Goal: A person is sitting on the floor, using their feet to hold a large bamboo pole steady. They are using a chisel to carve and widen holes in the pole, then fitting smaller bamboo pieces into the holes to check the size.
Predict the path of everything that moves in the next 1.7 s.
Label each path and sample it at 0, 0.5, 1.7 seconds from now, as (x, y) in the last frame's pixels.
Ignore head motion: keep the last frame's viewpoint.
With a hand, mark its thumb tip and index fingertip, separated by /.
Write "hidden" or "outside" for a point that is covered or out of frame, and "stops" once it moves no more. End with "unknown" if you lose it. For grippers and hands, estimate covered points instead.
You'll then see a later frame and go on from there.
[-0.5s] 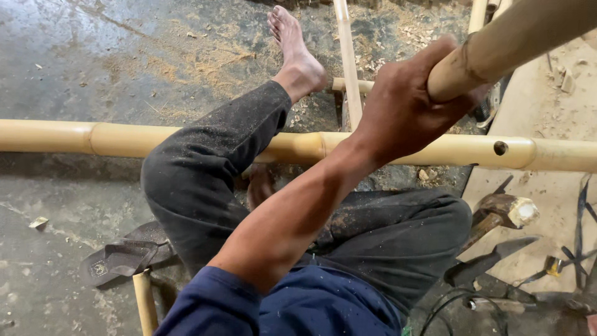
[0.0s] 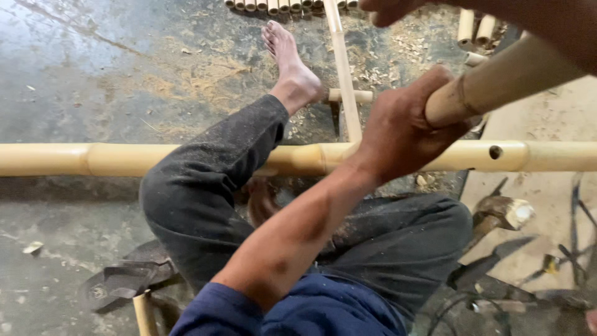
thinner hollow bamboo pole: (464, 96) (452, 78) (369, 130)
left hand: (471, 124)/(450, 106) (358, 169)/(352, 139) (316, 92)/(286, 38)

